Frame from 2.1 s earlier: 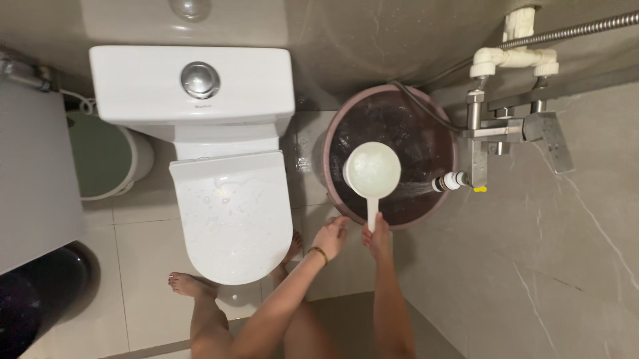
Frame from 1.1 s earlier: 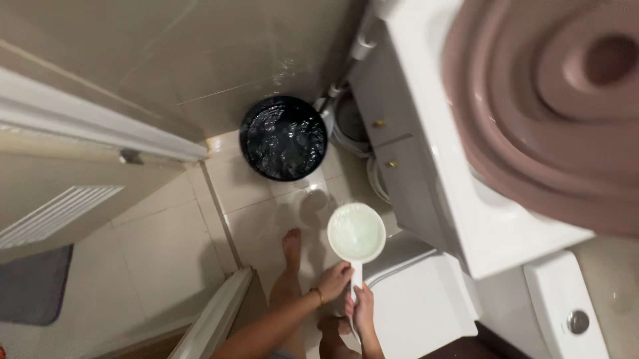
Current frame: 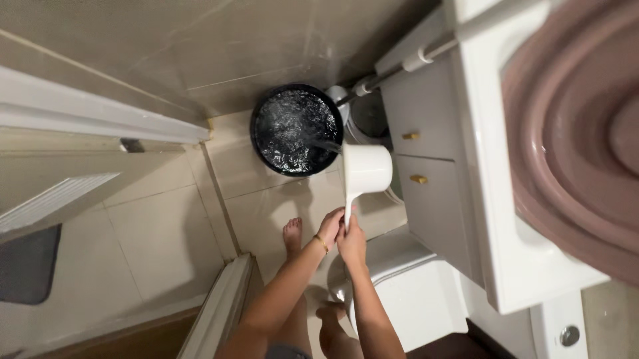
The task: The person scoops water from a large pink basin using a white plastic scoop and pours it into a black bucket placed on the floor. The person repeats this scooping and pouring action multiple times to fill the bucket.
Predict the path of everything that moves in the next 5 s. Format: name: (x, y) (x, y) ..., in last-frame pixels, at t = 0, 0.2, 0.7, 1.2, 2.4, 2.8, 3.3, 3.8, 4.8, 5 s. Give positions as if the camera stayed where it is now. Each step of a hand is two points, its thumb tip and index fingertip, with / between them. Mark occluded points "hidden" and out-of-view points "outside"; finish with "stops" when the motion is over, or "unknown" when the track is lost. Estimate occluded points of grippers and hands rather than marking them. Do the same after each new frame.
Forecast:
white plastic scoop: (365, 172) (379, 220) outside outside outside (388, 258) (352, 167) (362, 157) outside outside
left hand: (346, 211)/(354, 212) (374, 255)/(375, 255) outside outside outside (384, 298)/(382, 294) (341, 201)/(345, 199) (341, 198)/(348, 194) outside outside
right hand: (344, 225)/(346, 216) (382, 263)/(370, 263) outside outside outside (386, 312)/(380, 309) (342, 214)/(348, 213) (340, 211)/(347, 201) outside outside

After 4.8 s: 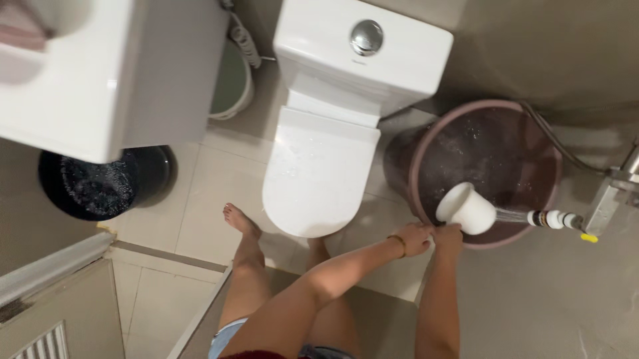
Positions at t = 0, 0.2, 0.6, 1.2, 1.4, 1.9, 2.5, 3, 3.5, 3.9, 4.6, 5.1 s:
white plastic scoop: (465, 209) (442, 188) (450, 176) (405, 204) (320, 203) (135, 189) (64, 150) (121, 173) (375, 187) (482, 200) (485, 172) (430, 189)
left hand: (428, 242)/(431, 234) (430, 236)/(432, 228) (423, 229)/(426, 220) (386, 245)/(389, 238) (316, 241)/(325, 237) (166, 214)/(173, 206) (118, 183)/(122, 175) (160, 200)/(169, 196) (346, 243)/(350, 234) (445, 233)/(453, 220) (441, 220)/(445, 208) (412, 224)/(413, 220)
right hand: (442, 221)/(452, 224) (435, 198)/(440, 203) (454, 204)/(443, 210) (409, 249)/(395, 252) (330, 252)/(323, 247) (163, 220)/(166, 215) (92, 200)/(87, 193) (132, 210)/(135, 207) (372, 233)/(367, 234) (463, 210)/(469, 216) (478, 204)/(463, 211) (431, 238)/(416, 244)

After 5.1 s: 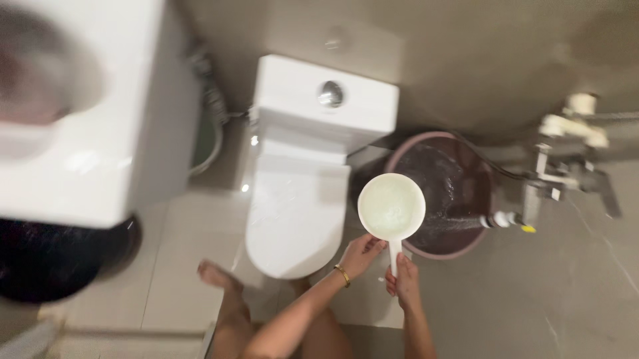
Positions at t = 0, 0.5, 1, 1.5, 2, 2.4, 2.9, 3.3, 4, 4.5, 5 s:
white plastic scoop: (391, 210) (182, 252) (41, 253) (2, 224) (29, 230) (239, 233) (439, 220) (406, 194) (422, 203) (256, 240) (79, 246)
left hand: (382, 243)/(383, 240) (196, 284)/(204, 278) (90, 273)/(92, 266) (63, 255)/(74, 244) (100, 267)/(106, 258) (261, 279)/(262, 268) (408, 254)/(408, 239) (399, 244)/(400, 231) (398, 241)/(400, 230) (253, 279)/(255, 272) (123, 269)/(132, 261)
right hand: (401, 253)/(390, 261) (217, 284)/(215, 291) (74, 277)/(86, 273) (49, 263)/(51, 258) (59, 285)/(57, 280) (259, 264)/(252, 279) (425, 238)/(427, 241) (412, 206)/(408, 211) (431, 242)/(420, 249) (284, 268)/(284, 281) (122, 268)/(123, 266)

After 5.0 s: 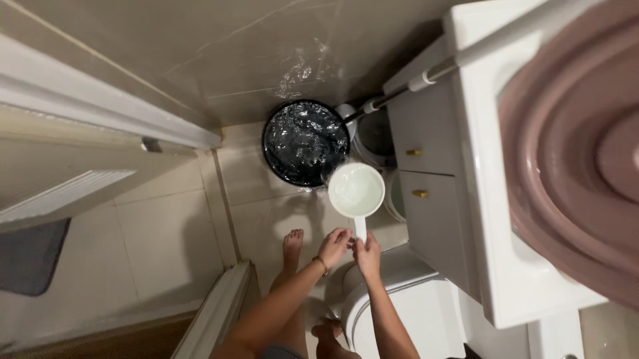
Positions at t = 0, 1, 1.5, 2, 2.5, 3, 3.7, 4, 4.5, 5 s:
white plastic scoop: (356, 193) (370, 146) (374, 236) outside outside outside outside (389, 290) (353, 190) (361, 160)
left hand: (350, 233)/(353, 232) (356, 195)/(357, 191) (372, 272)/(368, 268) outside outside outside outside (384, 345)/(382, 338) (350, 241)/(350, 224) (348, 214)/(353, 197)
right hand: (360, 240)/(357, 237) (352, 198)/(357, 198) (377, 278)/(373, 276) outside outside outside outside (387, 339)/(377, 336) (355, 231)/(355, 232) (351, 202)/(360, 206)

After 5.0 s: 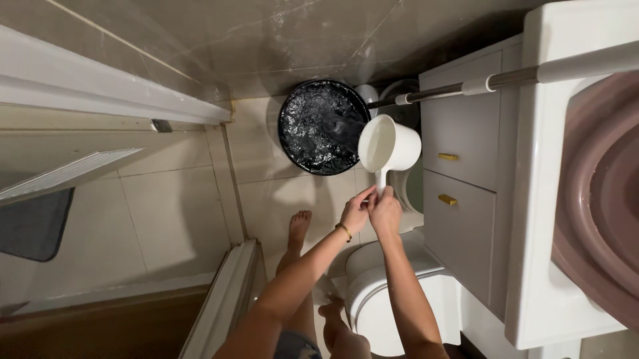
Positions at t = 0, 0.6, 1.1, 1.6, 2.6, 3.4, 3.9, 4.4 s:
white plastic scoop: (387, 148) (383, 149) (424, 317) outside outside (406, 280) (372, 188) (378, 164)
left hand: (368, 204)/(374, 186) (364, 218)/(370, 198) (396, 342)/(399, 335) outside outside (393, 314)/(391, 309) (367, 239)/(368, 226) (366, 224)/(369, 206)
right hand: (373, 192)/(382, 197) (372, 208)/(377, 203) (414, 354)/(406, 353) outside outside (397, 329)/(391, 326) (372, 230)/(368, 228) (373, 205)/(375, 206)

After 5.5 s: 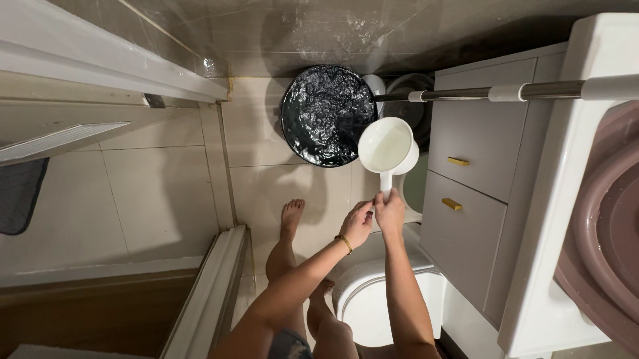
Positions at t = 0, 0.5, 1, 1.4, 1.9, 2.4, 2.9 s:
white plastic scoop: (387, 150) (388, 146) (388, 144) (387, 143) (385, 152) (403, 261) outside
left hand: (368, 216)/(374, 200) (368, 214)/(375, 198) (368, 214)/(374, 198) (367, 215)/(372, 197) (366, 216)/(373, 200) (384, 289)/(387, 287) outside
right hand: (380, 192)/(385, 195) (379, 190)/(386, 195) (379, 188)/(386, 193) (377, 188)/(384, 193) (387, 197)/(383, 200) (396, 315)/(393, 314) outside

